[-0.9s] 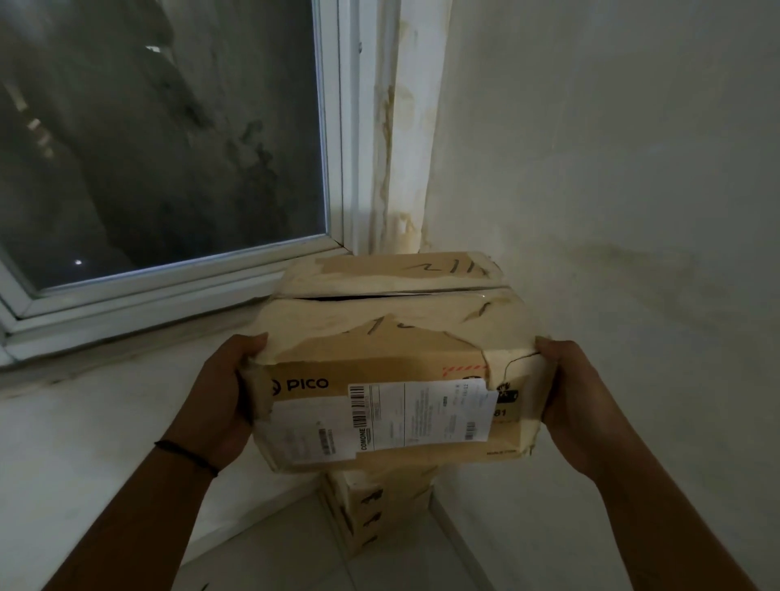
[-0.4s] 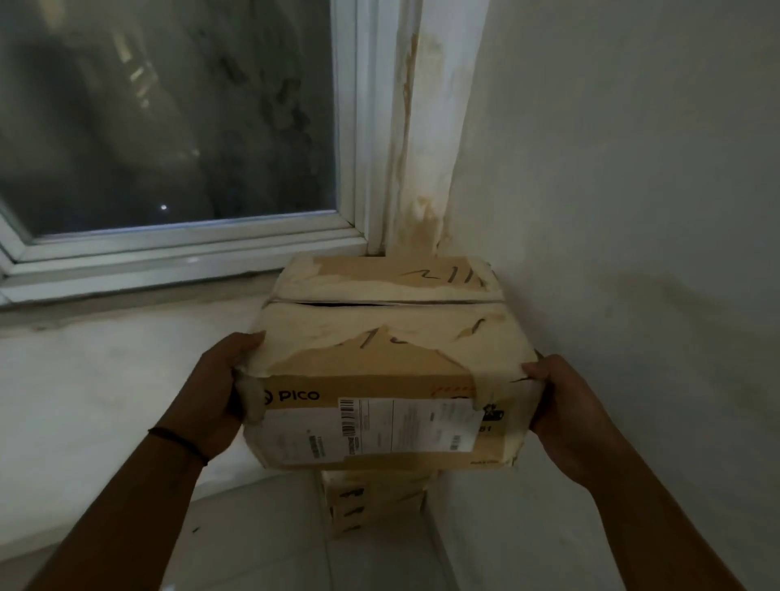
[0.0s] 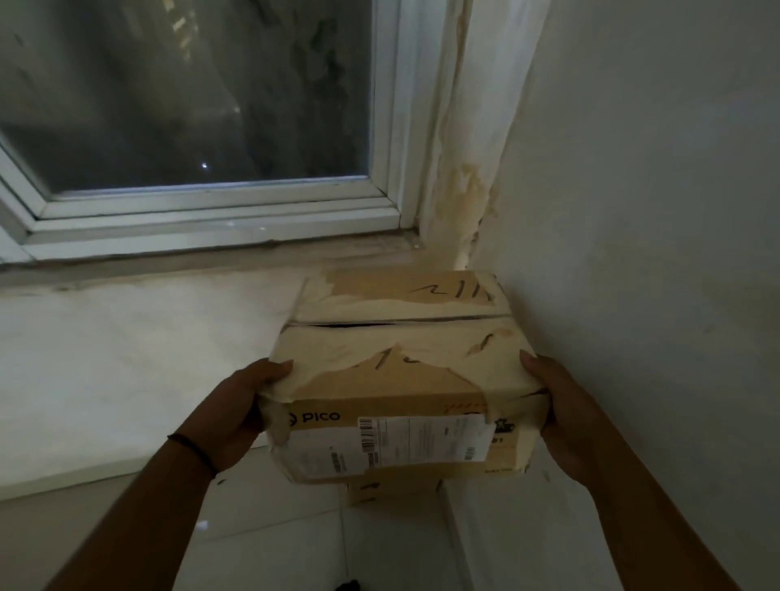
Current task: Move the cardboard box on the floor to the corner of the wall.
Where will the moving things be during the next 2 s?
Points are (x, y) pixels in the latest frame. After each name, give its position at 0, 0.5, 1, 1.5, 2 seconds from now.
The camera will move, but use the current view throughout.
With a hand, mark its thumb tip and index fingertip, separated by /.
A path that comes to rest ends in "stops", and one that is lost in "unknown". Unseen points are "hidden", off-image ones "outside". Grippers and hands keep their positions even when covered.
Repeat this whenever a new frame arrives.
PICO cardboard box with white shipping label: (401, 370) (386, 363) (393, 372) (396, 378) (403, 374)
left hand: (287, 361)/(305, 357) (307, 382)/(315, 368) (326, 402)/(321, 387) (337, 412)/(325, 397) (347, 419)/(336, 415)
right hand: (520, 356)/(504, 352) (473, 380)/(469, 365) (464, 396)/(466, 381) (455, 409)/(468, 388) (459, 412)/(470, 409)

